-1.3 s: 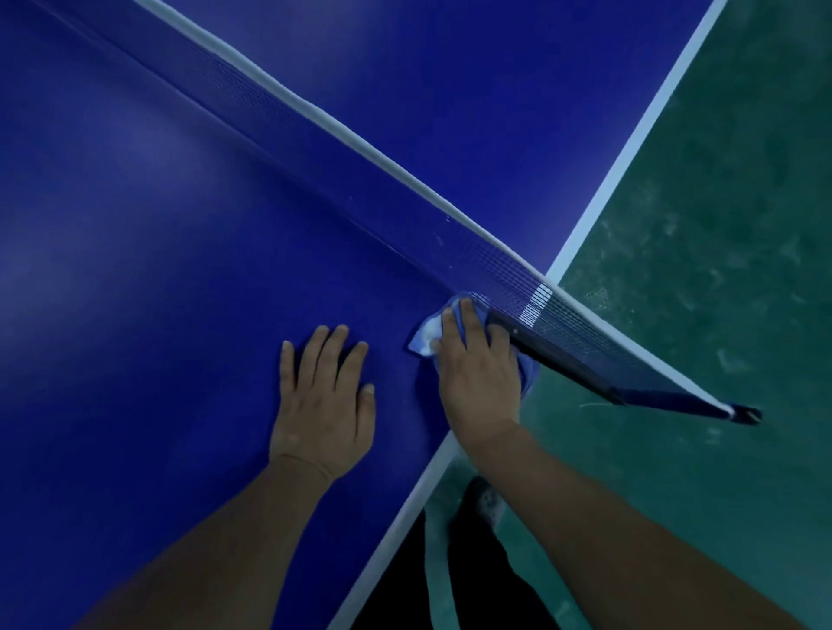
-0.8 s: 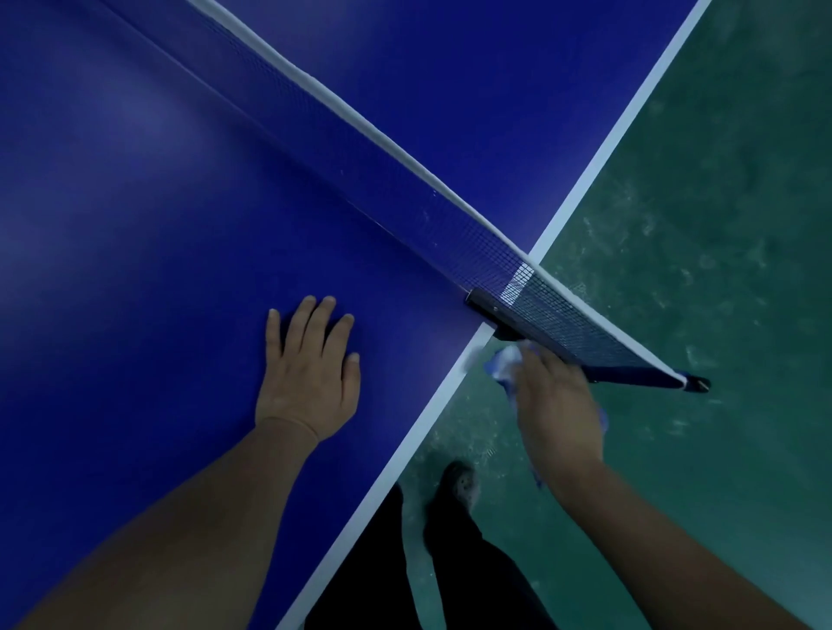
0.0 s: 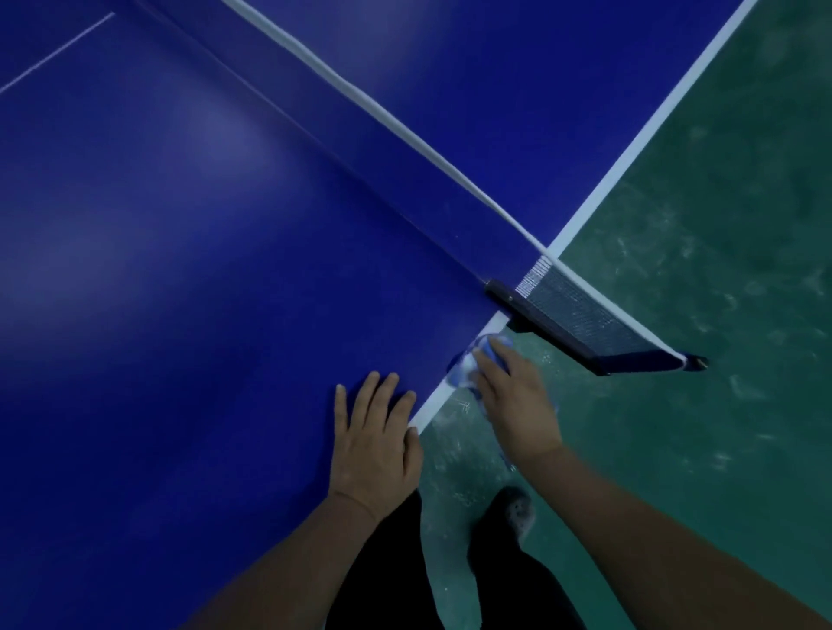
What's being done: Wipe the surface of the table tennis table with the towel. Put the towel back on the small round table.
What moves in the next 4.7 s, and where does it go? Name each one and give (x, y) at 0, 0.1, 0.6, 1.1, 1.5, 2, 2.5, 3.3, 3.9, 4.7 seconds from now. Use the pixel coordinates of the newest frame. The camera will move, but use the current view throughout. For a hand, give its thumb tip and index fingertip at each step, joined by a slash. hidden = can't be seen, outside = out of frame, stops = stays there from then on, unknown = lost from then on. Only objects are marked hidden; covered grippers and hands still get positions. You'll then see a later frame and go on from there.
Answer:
blue and white towel: (484, 372) (521, 402) outside outside outside outside outside outside outside outside
left hand: (410, 430)/(407, 401) (434, 439)/(436, 411) (745, 465)/(729, 424) outside outside outside outside outside outside outside
right hand: (487, 380)/(482, 352) (524, 396)/(521, 373) outside outside outside outside outside outside outside outside

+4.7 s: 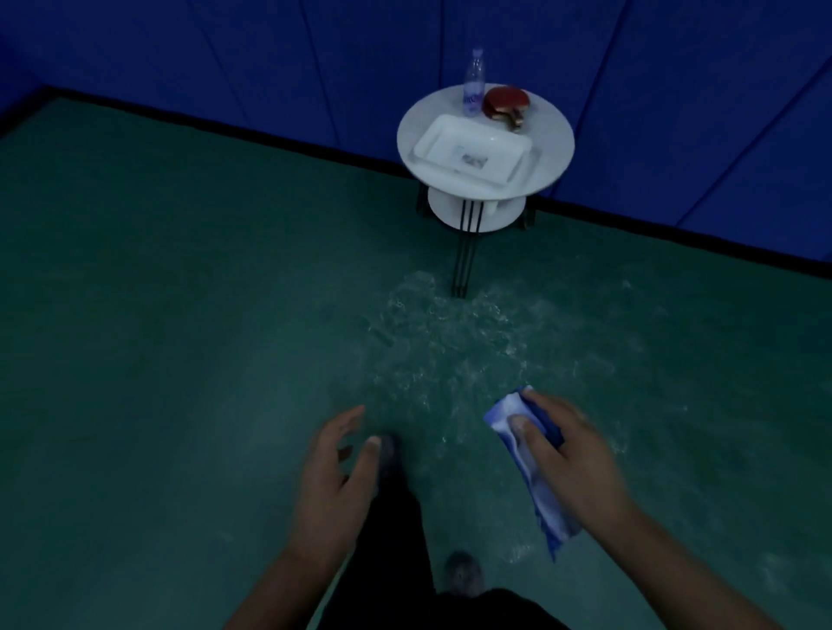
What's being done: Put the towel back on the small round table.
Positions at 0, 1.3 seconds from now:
blue and white towel: (533, 465) (474, 145)
left hand: (373, 439)/(364, 412) (449, 98)/(446, 99)
right hand: (516, 422)/(518, 395) (480, 131)/(485, 136)

